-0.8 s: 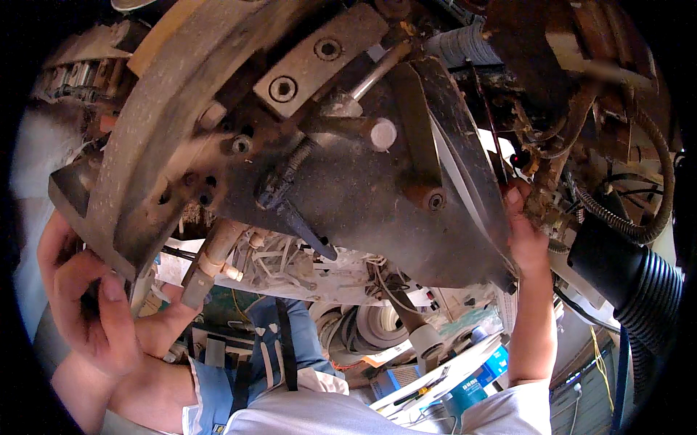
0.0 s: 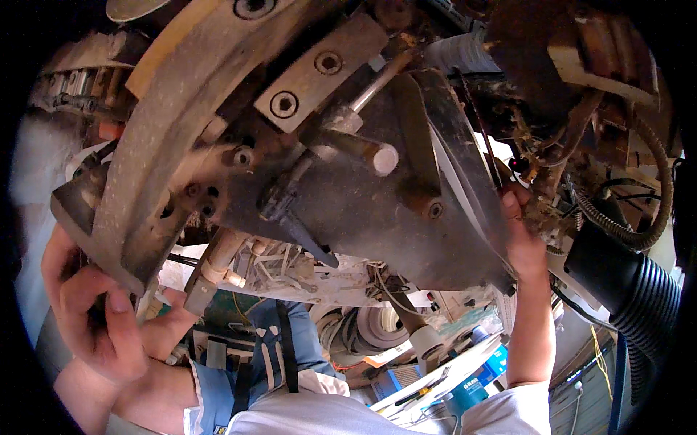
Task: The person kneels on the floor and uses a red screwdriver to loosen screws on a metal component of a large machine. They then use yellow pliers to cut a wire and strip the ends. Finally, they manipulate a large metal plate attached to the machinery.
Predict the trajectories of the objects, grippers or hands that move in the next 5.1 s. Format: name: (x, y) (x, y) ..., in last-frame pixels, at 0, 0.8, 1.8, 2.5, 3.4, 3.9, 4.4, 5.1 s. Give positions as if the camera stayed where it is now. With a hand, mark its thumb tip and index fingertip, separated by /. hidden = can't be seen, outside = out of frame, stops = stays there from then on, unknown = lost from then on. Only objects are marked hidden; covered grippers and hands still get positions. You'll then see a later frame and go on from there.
long thin metal rod (screwdriver shaft): (482, 133) (471, 144) (467, 149) (463, 148) (457, 152) (461, 152) (464, 155) (458, 153)
left hand: (108, 296)/(102, 271) (113, 287)/(103, 274) (114, 289)/(103, 269) (115, 291)/(103, 271) (113, 289)/(104, 276) (114, 288)/(104, 270) (120, 287)/(111, 272) (115, 293)/(104, 274)
right hand: (501, 195)/(500, 196) (493, 206)/(490, 206) (489, 209)/(485, 202) (487, 208)/(483, 204) (481, 204)/(480, 203) (488, 197)/(482, 196) (485, 209)/(485, 202) (478, 224)/(475, 206)

